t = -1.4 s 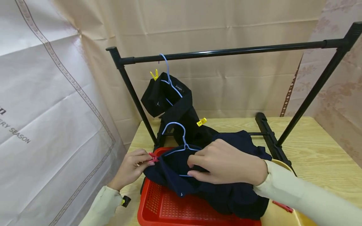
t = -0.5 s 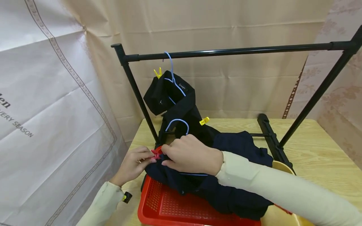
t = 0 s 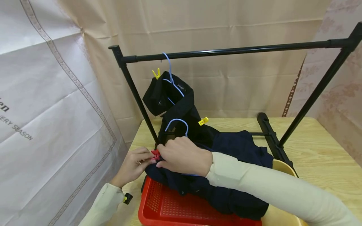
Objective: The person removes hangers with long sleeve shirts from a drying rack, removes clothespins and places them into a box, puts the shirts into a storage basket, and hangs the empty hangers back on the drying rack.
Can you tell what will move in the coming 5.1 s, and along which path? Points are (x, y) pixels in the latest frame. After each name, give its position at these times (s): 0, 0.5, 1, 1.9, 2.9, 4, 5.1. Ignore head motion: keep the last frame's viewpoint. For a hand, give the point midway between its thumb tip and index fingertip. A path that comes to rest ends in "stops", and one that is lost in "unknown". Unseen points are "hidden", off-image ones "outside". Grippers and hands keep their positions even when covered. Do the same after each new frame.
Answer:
red clothespin: (156, 156) (154, 159) (154, 159) hidden hidden hidden (185, 150)
navy collared shirt: (218, 190) (223, 196) (224, 197) (228, 153) (227, 152) (216, 189) (221, 185)
right hand: (162, 161) (158, 161) (158, 158) (156, 157) (151, 157) (162, 160) (184, 156)

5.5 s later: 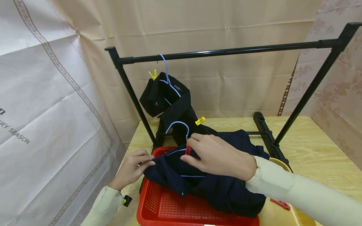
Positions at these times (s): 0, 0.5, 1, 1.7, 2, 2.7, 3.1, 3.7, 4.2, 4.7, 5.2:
red clothespin: (188, 151) (196, 150) (207, 149) (219, 152) (221, 151) (234, 153) (240, 155) (260, 163) (272, 172) (280, 175) (285, 182)
navy collared shirt: (219, 183) (219, 182) (219, 179) (220, 177) stops
right hand: (188, 157) (194, 156) (206, 156) (218, 154) (221, 153) (233, 154) (241, 157) (260, 165) (272, 173) (281, 178) (285, 183)

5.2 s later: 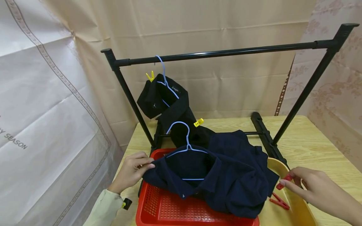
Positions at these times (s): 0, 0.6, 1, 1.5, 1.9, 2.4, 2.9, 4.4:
red clothespin: (284, 182) (286, 189) (288, 195) (288, 197) (286, 197) (280, 197) stops
right hand: (284, 182) (283, 189) (285, 195) (284, 200) (283, 199) (281, 201) (281, 189) (248, 167)

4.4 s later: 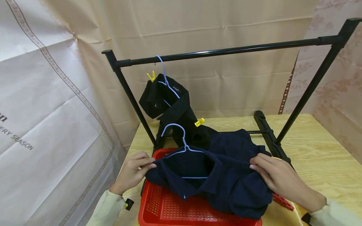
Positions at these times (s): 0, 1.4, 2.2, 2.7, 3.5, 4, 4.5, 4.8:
blue wire hanger: (187, 150) (183, 152) (175, 153) (169, 153) (167, 150) (170, 154) (168, 150) (164, 151)
left hand: (157, 164) (175, 152) (166, 154) (159, 155) (158, 153) (162, 157) (159, 152) (156, 153)
right hand: (250, 167) (247, 169) (250, 161) (246, 160) (243, 157) (251, 145) (244, 163) (254, 162)

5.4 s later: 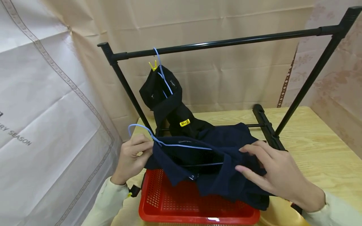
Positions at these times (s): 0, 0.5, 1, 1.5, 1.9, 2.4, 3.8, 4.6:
blue wire hanger: (165, 145) (165, 147) (167, 146) (164, 141) (165, 142) (167, 139) (161, 143) (162, 138)
left hand: (156, 148) (156, 149) (158, 147) (155, 142) (156, 142) (159, 140) (154, 144) (156, 143)
right hand: (241, 158) (246, 151) (239, 148) (248, 143) (250, 156) (242, 156) (250, 155) (243, 157)

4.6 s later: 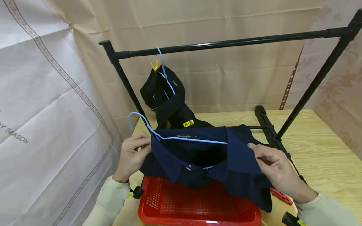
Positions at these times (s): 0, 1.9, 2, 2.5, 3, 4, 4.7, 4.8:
blue wire hanger: (163, 139) (164, 141) (164, 140) (169, 143) (174, 145) (181, 149) (188, 144) (191, 142)
left hand: (158, 144) (158, 145) (158, 145) (160, 146) (163, 145) (170, 148) stops
right hand: (247, 160) (246, 157) (250, 149) (249, 153) (241, 169) (229, 165) (245, 156) (248, 155)

